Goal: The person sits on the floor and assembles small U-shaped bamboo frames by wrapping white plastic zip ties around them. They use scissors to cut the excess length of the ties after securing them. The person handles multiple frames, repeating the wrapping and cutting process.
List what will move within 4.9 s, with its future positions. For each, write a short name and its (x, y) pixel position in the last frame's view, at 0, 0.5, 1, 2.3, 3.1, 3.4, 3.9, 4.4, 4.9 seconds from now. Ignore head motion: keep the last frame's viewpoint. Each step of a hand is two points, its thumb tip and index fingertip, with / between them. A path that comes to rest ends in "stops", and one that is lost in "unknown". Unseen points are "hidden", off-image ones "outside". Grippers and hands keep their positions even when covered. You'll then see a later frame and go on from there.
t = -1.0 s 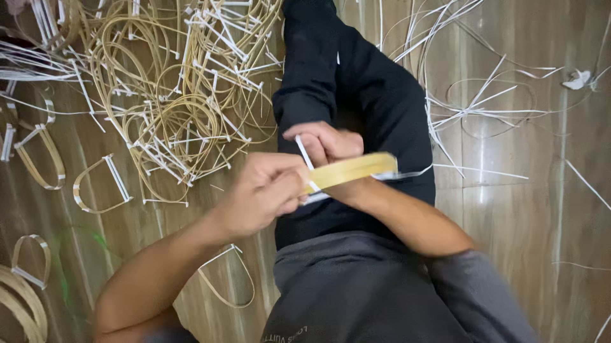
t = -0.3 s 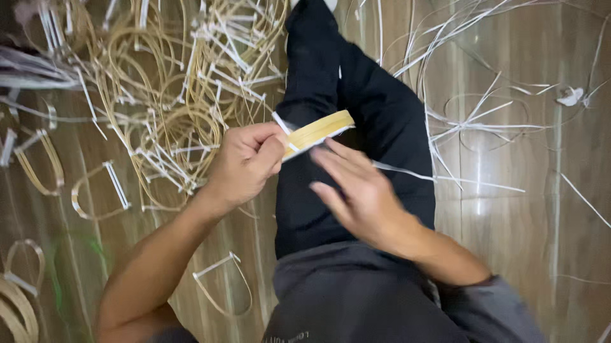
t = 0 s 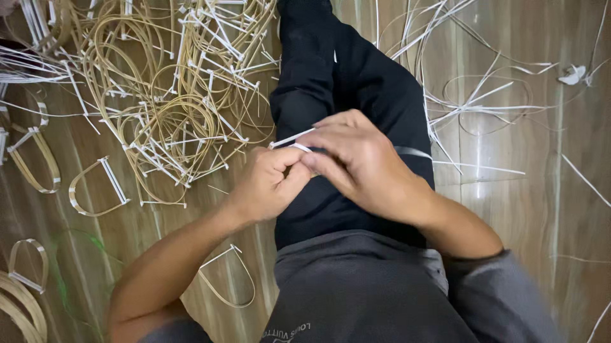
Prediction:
U-shaped bamboo frame with white crossbars: (298, 143) (313, 162) hidden (286, 90) (297, 101) (292, 108) (345, 152) (260, 90) (279, 87)
long white plastic strip: (406, 151) (307, 124) (358, 138) (329, 75) (341, 204) (286, 155) (282, 133) (316, 140) (310, 67)
left hand: (308, 163)/(313, 164) (299, 167)/(301, 180) (299, 152)/(305, 166) (256, 115)/(258, 128) (269, 126)/(270, 140) (269, 134)/(270, 151) (306, 168)/(316, 185) (290, 154)/(294, 145) (312, 162)/(302, 151)
right hand: (311, 161)/(307, 139) (305, 146)/(309, 142) (310, 159)/(310, 156) (293, 167)/(295, 160) (344, 173)/(341, 139) (291, 163)/(285, 175) (283, 115)/(278, 119) (327, 176)/(328, 140) (285, 177)/(270, 170)

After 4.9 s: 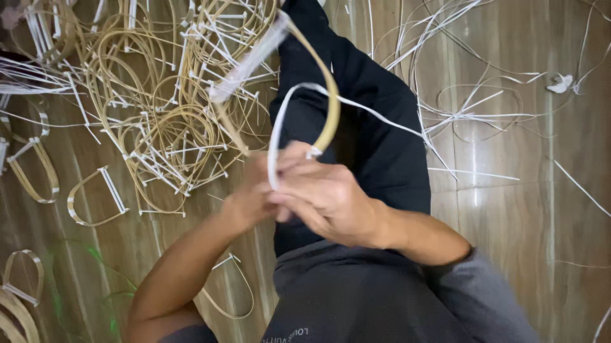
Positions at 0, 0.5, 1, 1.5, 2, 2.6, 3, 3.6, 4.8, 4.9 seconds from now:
U-shaped bamboo frame with white crossbars: (282, 105) (213, 93) (304, 114) (156, 79) (299, 117) (341, 162) (292, 111) (244, 83) (188, 66) (201, 69)
long white plastic strip: (310, 88) (314, 111) (302, 81) (342, 147) (313, 190) (293, 137) (292, 123) (304, 87) (308, 164) (320, 149)
left hand: (312, 176)/(302, 164) (292, 152)/(276, 157) (269, 145)/(267, 159) (132, 78)/(139, 95) (289, 143)/(281, 151) (308, 168)/(316, 179) (301, 158)/(307, 158) (296, 141)/(288, 142) (156, 62)/(163, 80) (168, 71)/(175, 89)
right hand: (286, 188)/(273, 182) (332, 188)/(314, 193) (291, 191)/(285, 183) (461, 144)/(448, 154) (301, 162)/(296, 164) (293, 110)/(288, 110) (331, 179)/(328, 148) (328, 165)/(318, 170) (334, 232)/(327, 211) (343, 215)/(338, 190)

